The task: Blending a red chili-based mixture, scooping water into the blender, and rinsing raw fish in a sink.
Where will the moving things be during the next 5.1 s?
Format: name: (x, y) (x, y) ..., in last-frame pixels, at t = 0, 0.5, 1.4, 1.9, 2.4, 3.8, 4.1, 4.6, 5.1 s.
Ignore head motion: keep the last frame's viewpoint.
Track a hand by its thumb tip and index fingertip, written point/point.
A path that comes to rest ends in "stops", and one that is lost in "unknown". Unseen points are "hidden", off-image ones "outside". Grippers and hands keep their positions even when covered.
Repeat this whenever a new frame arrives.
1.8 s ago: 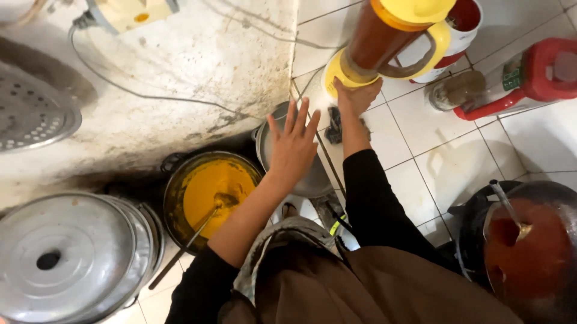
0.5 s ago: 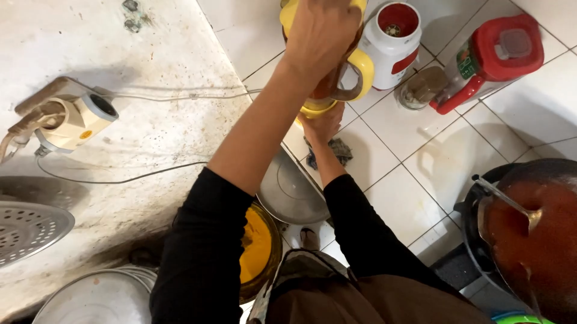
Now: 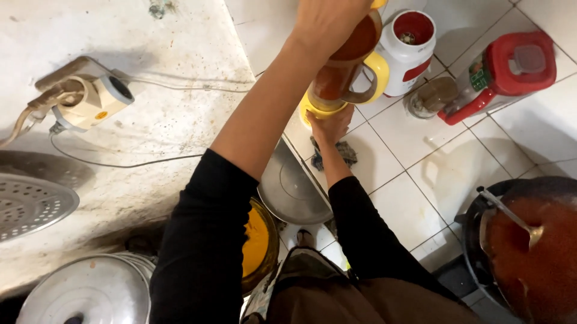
yellow blender lid: hidden hidden (342, 27) (350, 50) stops
right hand: (308, 113)/(350, 98) (306, 111)/(351, 96) (307, 99)/(355, 83) (311, 113)/(355, 100) (311, 112)/(355, 100) (335, 117)/(362, 102) (312, 119)/(353, 99) (314, 112)/(356, 94) (315, 112)/(355, 93)

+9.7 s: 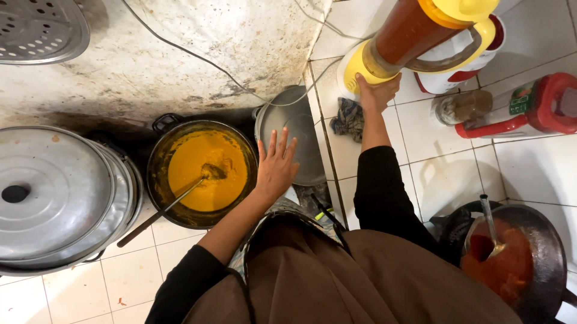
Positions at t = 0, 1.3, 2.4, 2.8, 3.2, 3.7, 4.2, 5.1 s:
left hand: (296, 164)/(294, 139) (296, 163)/(293, 137) (296, 165)/(294, 140) (296, 165)/(293, 140) (296, 165)/(293, 140) (295, 166)/(293, 141) (294, 167)/(294, 141) (276, 175)/(269, 148)
right hand: (357, 76)/(403, 71) (357, 76)/(401, 68) (357, 75)/(400, 67) (357, 75)/(403, 69) (358, 76)/(403, 70) (352, 82)/(403, 73) (353, 86)/(403, 77) (278, 161)/(274, 141)

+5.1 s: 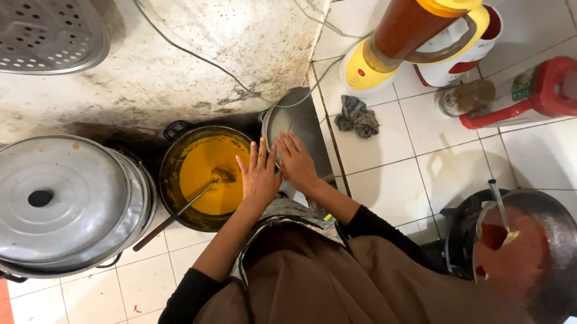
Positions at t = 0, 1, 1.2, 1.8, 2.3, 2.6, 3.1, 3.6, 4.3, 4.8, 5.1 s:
left hand: (281, 173)/(273, 146) (272, 175)/(263, 150) (262, 175)/(249, 151) (252, 177)/(235, 157) (218, 210)/(194, 196) (184, 249)/(145, 242) outside outside outside outside outside
right hand: (283, 159)/(277, 139) (273, 163)/(267, 144) (259, 164)/(253, 145) (255, 169)/(242, 154) (209, 200)/(191, 188) (171, 243)/(148, 231) outside outside outside outside outside

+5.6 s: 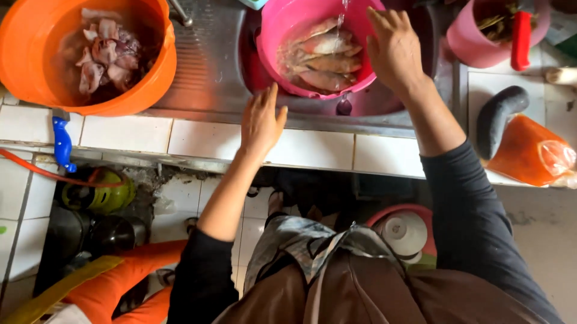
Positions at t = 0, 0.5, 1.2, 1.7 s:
left hand: (285, 109)/(273, 82) (276, 55)/(271, 40) (272, 58)/(266, 44) (260, 12)/(258, 12)
right hand: (371, 42)/(371, 13) (385, 39)/(388, 27) (384, 52)/(384, 44) (380, 40)/(394, 11)

